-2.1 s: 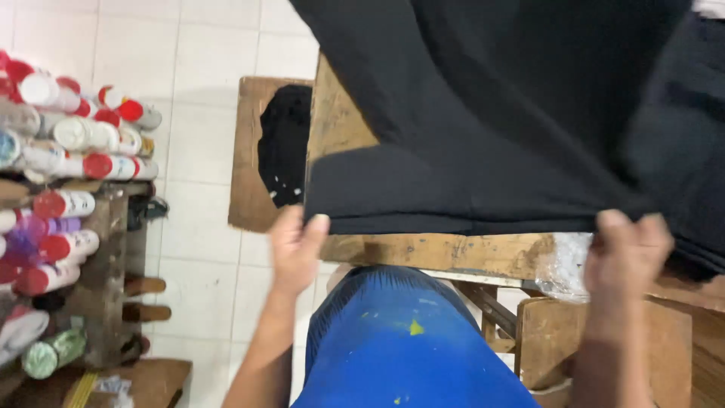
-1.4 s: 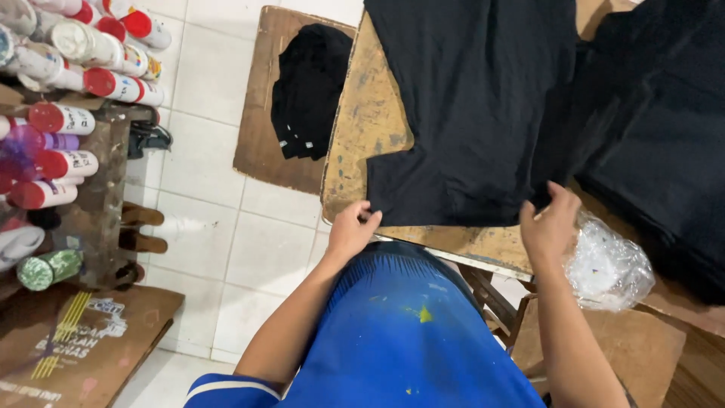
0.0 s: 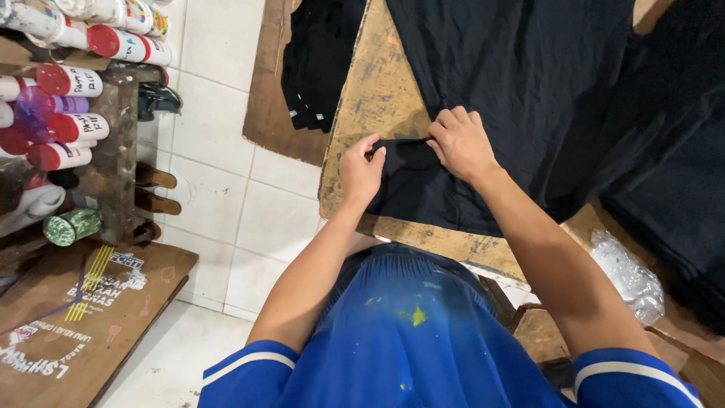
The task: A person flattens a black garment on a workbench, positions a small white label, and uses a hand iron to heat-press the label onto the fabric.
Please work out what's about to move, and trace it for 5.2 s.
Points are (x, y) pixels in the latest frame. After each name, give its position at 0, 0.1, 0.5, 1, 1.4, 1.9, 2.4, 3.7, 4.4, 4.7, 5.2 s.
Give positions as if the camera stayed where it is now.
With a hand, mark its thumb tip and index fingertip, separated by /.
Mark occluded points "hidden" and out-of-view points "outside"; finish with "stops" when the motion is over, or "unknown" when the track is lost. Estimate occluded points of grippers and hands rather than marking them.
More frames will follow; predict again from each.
black T-shirt: (510, 96) (510, 95) (510, 98) (510, 113) (510, 122) (506, 124) (506, 125) (515, 130) (504, 135) (507, 136) (500, 147)
left hand: (384, 150)/(378, 135) (383, 147)/(380, 135) (379, 146)/(375, 134) (380, 192)/(363, 165) (371, 212)/(363, 181) (366, 220)/(363, 194) (393, 211)/(401, 184) (408, 210)/(413, 170) (393, 222)/(393, 163) (391, 227)/(394, 163) (388, 237)/(397, 172)
right hand: (431, 144)/(435, 138) (432, 144)/(436, 136) (403, 170)/(396, 149) (432, 196)/(429, 175) (454, 237)/(453, 225) (456, 239)/(456, 235) (458, 239)/(455, 231) (424, 214)/(420, 188) (395, 190)/(401, 155) (394, 210)/(406, 174) (413, 272)/(425, 243)

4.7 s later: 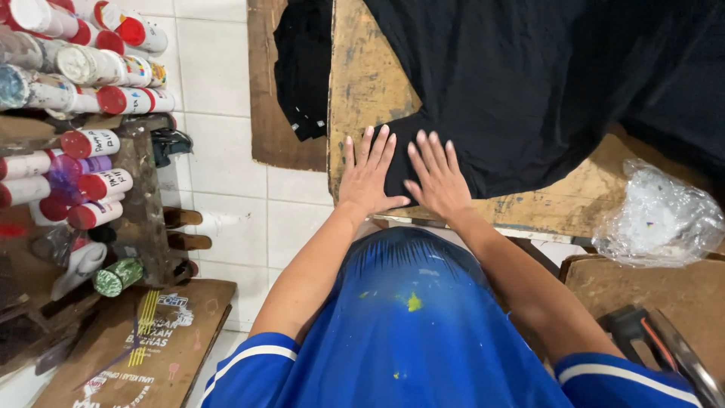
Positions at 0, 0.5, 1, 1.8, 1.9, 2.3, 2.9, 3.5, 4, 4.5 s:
black T-shirt: (504, 85) (499, 101) (502, 87) stops
electric hand iron: (659, 346) (659, 346) (659, 346) (655, 333) (608, 311) (423, 205) (409, 183) stops
left hand: (405, 203)/(393, 138) (403, 214)/(398, 145) (442, 234)/(462, 201) (392, 271)/(381, 246) (385, 263)/(373, 240) (375, 215)/(348, 186) (381, 203)/(352, 165) stops
right hand: (404, 185)/(408, 146) (438, 246)/(443, 213) (586, 355)/(605, 373) (658, 343)/(646, 345) (612, 313)/(608, 301) (417, 211)/(443, 210) (396, 193)/(420, 196) (393, 193)/(416, 194) stops

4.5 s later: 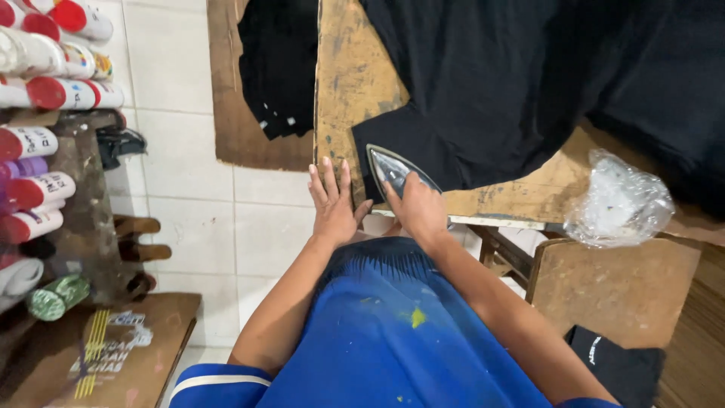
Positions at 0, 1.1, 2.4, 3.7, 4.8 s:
black T-shirt: (487, 79) (487, 79) (487, 79) (491, 24) outside
electric hand iron: (399, 176) (488, 271) (634, 334) hidden (673, 342)
left hand: (373, 202)/(344, 163) (341, 234)/(310, 211) (384, 220)/(373, 204) (381, 192)/(370, 190) outside
right hand: (382, 187)/(409, 191) (505, 236)/(499, 247) (618, 349)/(616, 350) (535, 141)/(538, 142) unknown

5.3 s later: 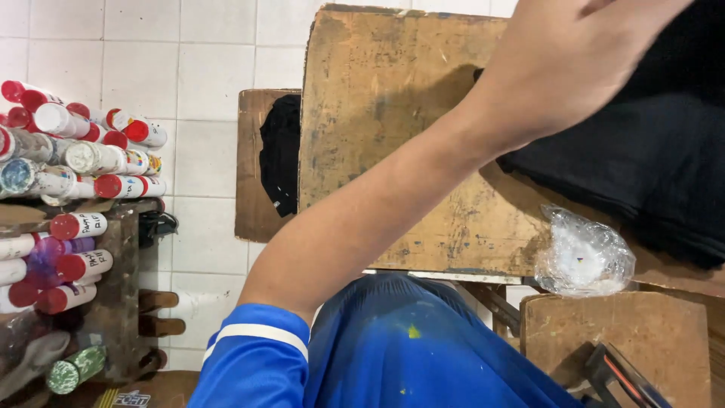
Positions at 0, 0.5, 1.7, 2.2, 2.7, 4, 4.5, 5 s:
black T-shirt: (674, 62) (526, 113) (472, 146) (463, 147) (460, 147) (459, 148) (465, 145) (477, 117)
left hand: (630, 2)/(646, 15) (350, 157)/(365, 155) (358, 228)/(353, 219) (377, 237)/(375, 218) (348, 229)/(354, 216) (338, 221)/(338, 225) (340, 220)/(337, 224) (347, 129)/(346, 125)

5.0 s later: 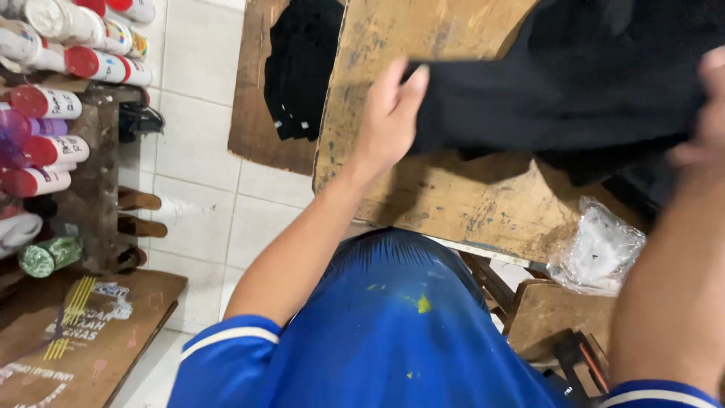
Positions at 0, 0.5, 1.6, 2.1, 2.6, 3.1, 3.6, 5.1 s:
black T-shirt: (578, 91) (588, 61) (545, 83) (533, 80) (520, 91) (535, 94) (534, 98) (546, 105)
left hand: (422, 73)/(415, 64) (428, 34)/(430, 6) (359, 163)/(348, 143) (370, 172)/(367, 159) (360, 168)/(371, 155) (373, 165)/(368, 160) (366, 175)/(368, 153) (377, 171)/(366, 165)
right hand: (676, 69)/(678, 94) (702, 59)/(688, 71) (400, 177)/(400, 142) (391, 175)/(395, 148) (394, 161)/(396, 160) (436, 169)/(438, 138) (408, 172)/(406, 142) (381, 172)/(389, 176)

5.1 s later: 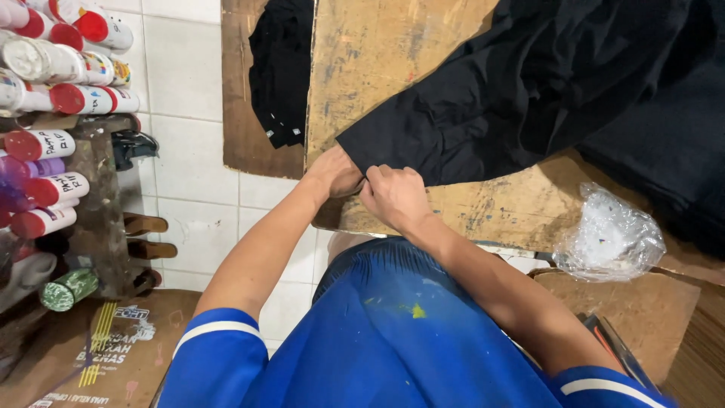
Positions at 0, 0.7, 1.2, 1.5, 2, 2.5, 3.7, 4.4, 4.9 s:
black T-shirt: (532, 96) (538, 86) (529, 83) (529, 85) (520, 84) (519, 91) (500, 94) (502, 120) (502, 120)
left hand: (368, 179)/(356, 174) (363, 175)/(356, 162) (360, 184)/(356, 166) (356, 194)/(356, 171) (353, 199)/(354, 170) (361, 180)/(364, 158) (373, 187)/(354, 151) (303, 228)/(278, 211) (328, 241)/(314, 236)
right hand: (368, 185)/(377, 188) (431, 166)/(434, 133) (402, 177)/(395, 145) (396, 179)/(386, 148) (383, 195)/(377, 159) (381, 192)/(379, 155) (365, 194)/(349, 158) (461, 248)/(467, 233) (639, 283)/(643, 279)

